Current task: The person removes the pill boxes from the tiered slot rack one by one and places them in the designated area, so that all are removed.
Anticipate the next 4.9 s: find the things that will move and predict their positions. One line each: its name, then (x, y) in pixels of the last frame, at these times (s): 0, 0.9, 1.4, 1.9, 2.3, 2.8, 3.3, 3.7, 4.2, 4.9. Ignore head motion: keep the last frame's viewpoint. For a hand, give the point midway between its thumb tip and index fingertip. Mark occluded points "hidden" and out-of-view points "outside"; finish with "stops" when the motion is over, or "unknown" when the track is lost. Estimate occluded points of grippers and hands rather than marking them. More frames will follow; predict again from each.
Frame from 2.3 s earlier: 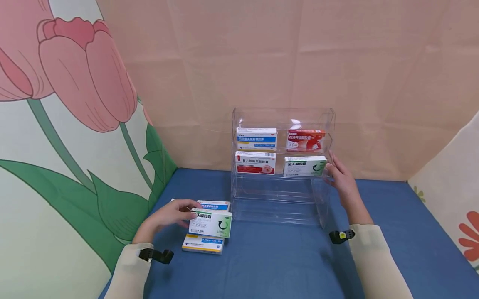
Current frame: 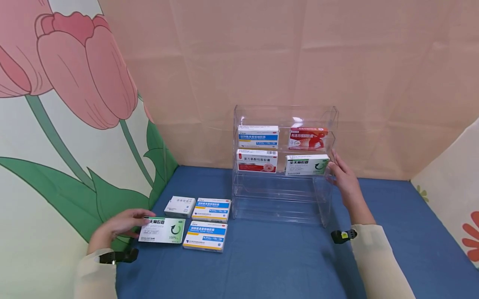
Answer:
left hand: (149, 219) (161, 207) (187, 198) (207, 192) (223, 188) (238, 186) (246, 186) (258, 182) (271, 173) (283, 165)

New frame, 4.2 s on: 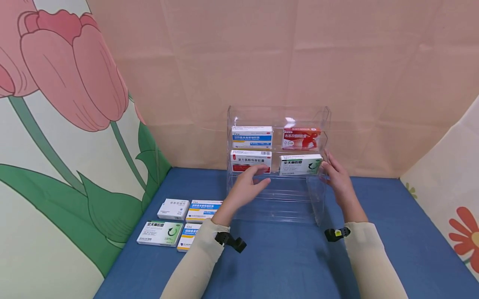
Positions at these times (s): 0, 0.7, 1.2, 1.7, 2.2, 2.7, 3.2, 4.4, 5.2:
white and green pill box: (301, 165) (301, 165) (301, 165) (302, 165) (304, 161) (300, 159) (290, 174) (263, 219) (255, 228)
left hand: (265, 174) (277, 165) (282, 161) (284, 161) (286, 155) (282, 158) (271, 171) (247, 209) (239, 217)

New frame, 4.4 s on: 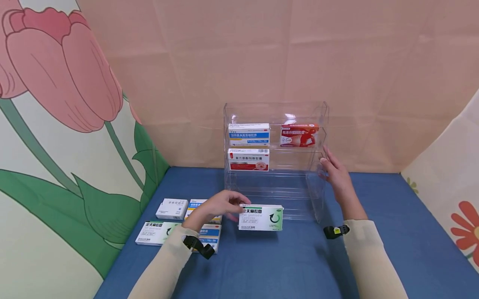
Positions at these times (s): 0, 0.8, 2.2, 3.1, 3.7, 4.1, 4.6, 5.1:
white and green pill box: (261, 218) (253, 227) (250, 235) stops
left hand: (245, 208) (237, 216) (233, 225) (234, 206) (233, 186) (233, 173) (232, 159) (235, 150)

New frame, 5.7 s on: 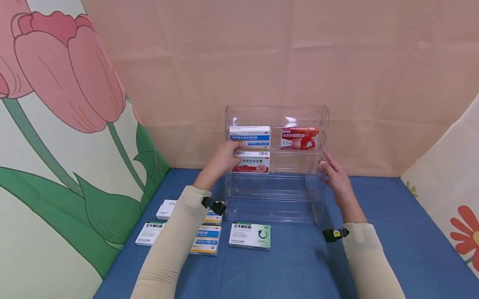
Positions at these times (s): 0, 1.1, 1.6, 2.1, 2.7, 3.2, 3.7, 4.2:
white pill box with red stripe: (249, 162) (255, 157) (264, 159) (269, 175) (275, 193) (283, 207) (292, 217) (297, 228)
left hand: (239, 154) (245, 153) (254, 155) (257, 171) (264, 187) (273, 199) (282, 209) (287, 218)

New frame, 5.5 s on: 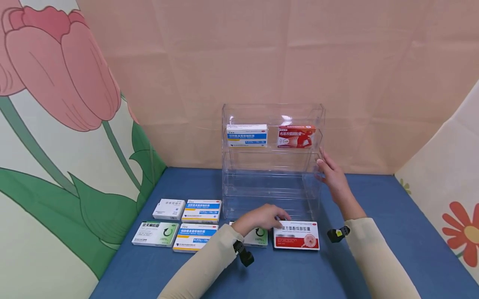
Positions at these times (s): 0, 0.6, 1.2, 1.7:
left hand: (284, 225) (284, 216) (278, 189) (281, 160)

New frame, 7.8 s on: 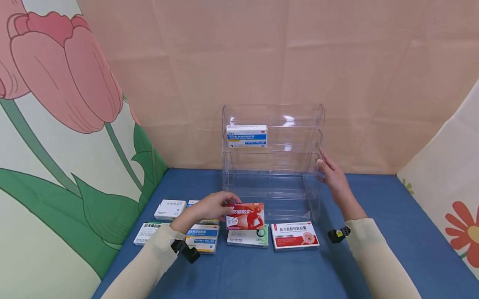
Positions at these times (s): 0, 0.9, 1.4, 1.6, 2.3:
red pill box: (245, 216) (245, 239) (245, 252) (245, 256) (244, 260)
left hand: (235, 209) (235, 230) (235, 241) (235, 244) (235, 249)

